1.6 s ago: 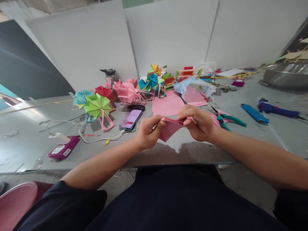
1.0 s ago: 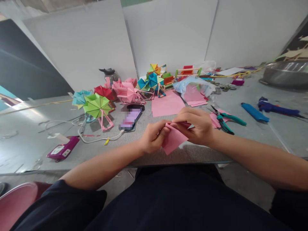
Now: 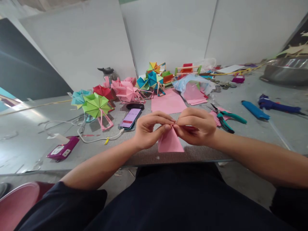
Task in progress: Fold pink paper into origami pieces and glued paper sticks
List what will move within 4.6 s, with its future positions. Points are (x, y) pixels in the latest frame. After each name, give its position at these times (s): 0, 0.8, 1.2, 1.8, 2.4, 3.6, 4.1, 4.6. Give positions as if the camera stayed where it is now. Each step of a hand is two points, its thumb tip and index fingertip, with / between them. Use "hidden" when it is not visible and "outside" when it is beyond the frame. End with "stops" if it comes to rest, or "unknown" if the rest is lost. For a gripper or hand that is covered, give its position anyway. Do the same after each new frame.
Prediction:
folded pink paper: (171, 140) (175, 142) (168, 128) (167, 126) (166, 129) (166, 128) (168, 127) (169, 126)
left hand: (172, 128)/(175, 127) (174, 130)/(174, 130) (159, 116)/(159, 119) (158, 121)/(157, 122) (154, 119)/(153, 122) (155, 118)/(155, 120) (160, 119)/(163, 115) (161, 119)/(164, 115)
right hand: (173, 127)/(176, 130) (173, 129)/(179, 133) (180, 135)/(173, 119) (174, 125)/(175, 125) (180, 115)/(177, 119) (174, 120)/(175, 121) (175, 118)/(175, 118) (179, 117)/(173, 118)

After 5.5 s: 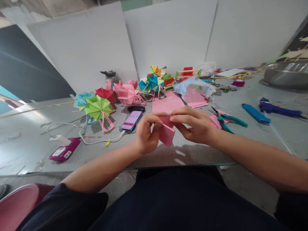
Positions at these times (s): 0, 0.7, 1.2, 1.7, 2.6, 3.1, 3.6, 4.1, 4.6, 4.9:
folded pink paper: (167, 130) (168, 123) (172, 126) (172, 124) (173, 126) (168, 128) (163, 130) stops
left hand: (160, 125)/(162, 125) (161, 125)/(159, 125) (162, 122)/(165, 119) (162, 120)/(165, 117) (166, 121)/(168, 119) (167, 121)/(165, 122) (169, 129)/(161, 121) (165, 129)/(158, 119) (166, 129)/(161, 120) (168, 128)/(161, 119)
right hand: (173, 123)/(168, 124) (171, 122)/(174, 105) (169, 124)/(172, 114) (177, 124)/(174, 121) (175, 118)/(176, 113) (174, 122)/(172, 123) (172, 128)/(169, 130) stops

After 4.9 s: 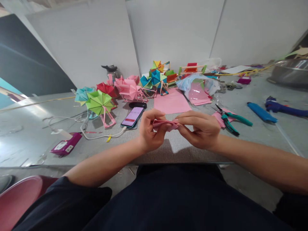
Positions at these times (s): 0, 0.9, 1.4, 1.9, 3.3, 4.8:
folded pink paper: (167, 125) (166, 128) (171, 125) (175, 133) (177, 137) (175, 129)
left hand: (171, 125)/(164, 116) (153, 130)/(164, 125) (162, 122)/(177, 115) (174, 133)/(184, 115) (179, 129)/(175, 128) (173, 120)/(170, 122)
right hand: (177, 125)/(173, 128) (180, 127)/(178, 130) (181, 120)/(181, 123) (172, 128)/(176, 129) (176, 126)/(179, 130) (187, 136)/(177, 124)

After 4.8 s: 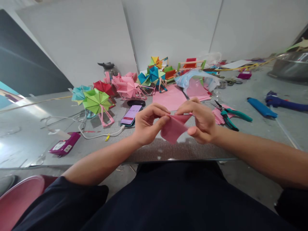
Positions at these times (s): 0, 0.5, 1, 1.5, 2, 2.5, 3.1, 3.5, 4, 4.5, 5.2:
folded pink paper: (173, 127) (169, 120) (169, 122) (173, 125) (173, 123) (171, 121) (155, 97) (169, 109) (168, 110) (172, 119) (172, 119)
left hand: (170, 118)/(168, 119) (164, 112)/(166, 107) (163, 112)/(166, 110) (169, 116)/(171, 117) (170, 119)/(173, 118) (171, 118)/(170, 119) (142, 104)/(143, 104) (157, 118)/(160, 109) (165, 108)/(163, 112) (172, 117)/(169, 117) (171, 117)/(169, 117)
right hand: (185, 134)/(175, 121) (176, 114)/(178, 115) (177, 117)/(179, 119) (173, 120)/(178, 122) (173, 119)/(175, 121) (169, 120)/(172, 122) (178, 110)/(179, 104) (178, 109)/(178, 112) (171, 115)/(173, 108) (175, 113)/(170, 115) (171, 115)/(170, 118)

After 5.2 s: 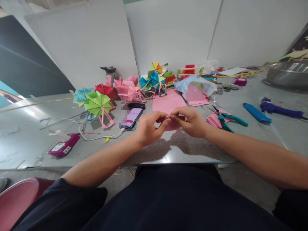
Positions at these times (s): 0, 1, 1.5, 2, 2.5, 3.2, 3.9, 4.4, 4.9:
folded pink paper: (171, 123) (172, 127) (173, 127) (173, 122) (174, 118) (172, 116) (171, 121) (172, 122) (168, 119)
left hand: (170, 121)/(168, 120) (172, 124)/(167, 127) (173, 124)/(166, 129) (177, 132)/(169, 125) (170, 121)/(167, 124) (167, 118)/(164, 119) (168, 119)/(164, 123) (172, 124)/(171, 124) (166, 127)/(166, 130)
right hand: (170, 118)/(169, 121) (173, 120)/(171, 121) (179, 112)/(177, 116) (175, 113)/(175, 112) (178, 110)/(177, 109) (179, 110)/(179, 108) (179, 112)/(177, 116) (174, 120)/(172, 124) (174, 115)/(173, 117)

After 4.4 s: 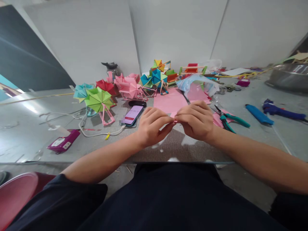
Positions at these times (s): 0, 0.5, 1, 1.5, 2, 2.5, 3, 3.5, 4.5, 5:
folded pink paper: (175, 121) (170, 117) (170, 115) (167, 109) (170, 110) (171, 116) (170, 115) (172, 115) (168, 125) (174, 124)
left hand: (174, 123)/(173, 123) (168, 125)/(169, 128) (169, 120)/(169, 121) (169, 113)/(167, 113) (168, 122)/(169, 115) (168, 111)/(171, 120) (166, 109)/(170, 117) (171, 115)/(168, 117) (154, 132)/(163, 130) (168, 134)/(166, 132)
right hand: (177, 119)/(174, 123) (176, 113)/(175, 116) (176, 116)/(175, 116) (176, 112)/(174, 112) (174, 104)/(181, 110) (170, 112)/(175, 107) (170, 112)/(176, 110) unknown

